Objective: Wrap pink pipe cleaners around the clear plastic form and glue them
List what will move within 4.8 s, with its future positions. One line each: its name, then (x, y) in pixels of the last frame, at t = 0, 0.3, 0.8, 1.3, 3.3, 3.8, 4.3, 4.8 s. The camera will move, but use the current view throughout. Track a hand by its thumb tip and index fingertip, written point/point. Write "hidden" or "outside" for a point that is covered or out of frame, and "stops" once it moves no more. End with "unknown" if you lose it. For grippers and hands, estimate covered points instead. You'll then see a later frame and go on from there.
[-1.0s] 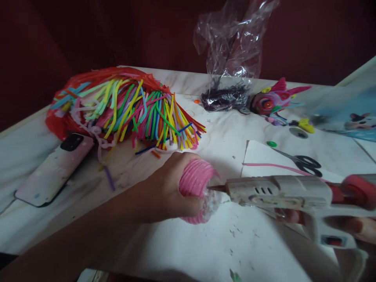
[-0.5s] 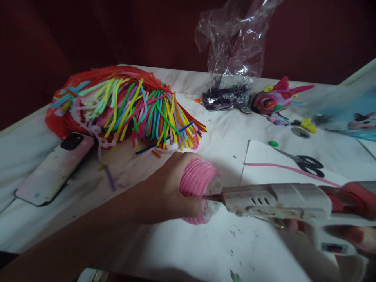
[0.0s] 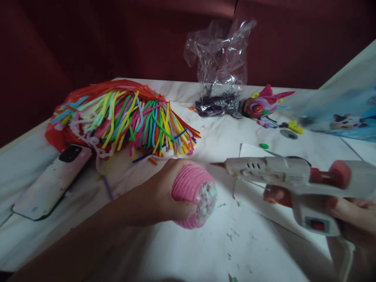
clear plastic form wrapped in pink pipe cleaners: (194, 196) (195, 200) (195, 200) (192, 213) (187, 181) (189, 183) (187, 186) (186, 186)
white hot glue gun: (289, 177) (240, 176) (219, 178) stops
long pink pipe cleaner: (322, 181) (322, 181) (322, 181) (322, 181) (217, 132) (251, 163) (250, 158) hidden
left hand: (193, 210)/(200, 173) (195, 222)/(199, 167) (187, 220)/(199, 168) (187, 242)/(197, 178) (188, 202)/(189, 162) (188, 203)/(192, 162) (188, 207)/(190, 165) (188, 207)/(190, 166)
right hand: (314, 189)/(275, 172) (259, 185)/(247, 155) (249, 167)/(255, 161) (261, 175)/(265, 173) (225, 176)/(225, 177) (222, 175)/(225, 182) (205, 182)/(211, 181) unknown

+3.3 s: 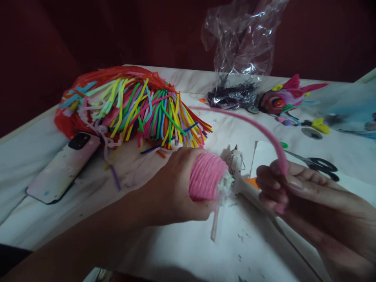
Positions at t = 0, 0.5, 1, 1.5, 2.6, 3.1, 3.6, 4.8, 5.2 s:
clear plastic form wrapped in pink pipe cleaners: (210, 179) (211, 181) (209, 185) (208, 184) (209, 184) (209, 184) (209, 185) stops
long pink pipe cleaner: (250, 121) (298, 163) (301, 156) hidden (303, 154) (304, 152) (305, 150) (305, 149) (303, 145)
left hand: (211, 204)/(212, 156) (211, 205)/(215, 156) (210, 210)/(213, 160) (210, 210)/(213, 161) (214, 210)/(212, 160) (209, 208)/(212, 162) (210, 208)/(214, 162) (208, 213)/(213, 162) (205, 212)/(212, 169)
right hand: (278, 179)/(269, 178) (271, 177)/(265, 185) (246, 184)/(243, 182) unknown

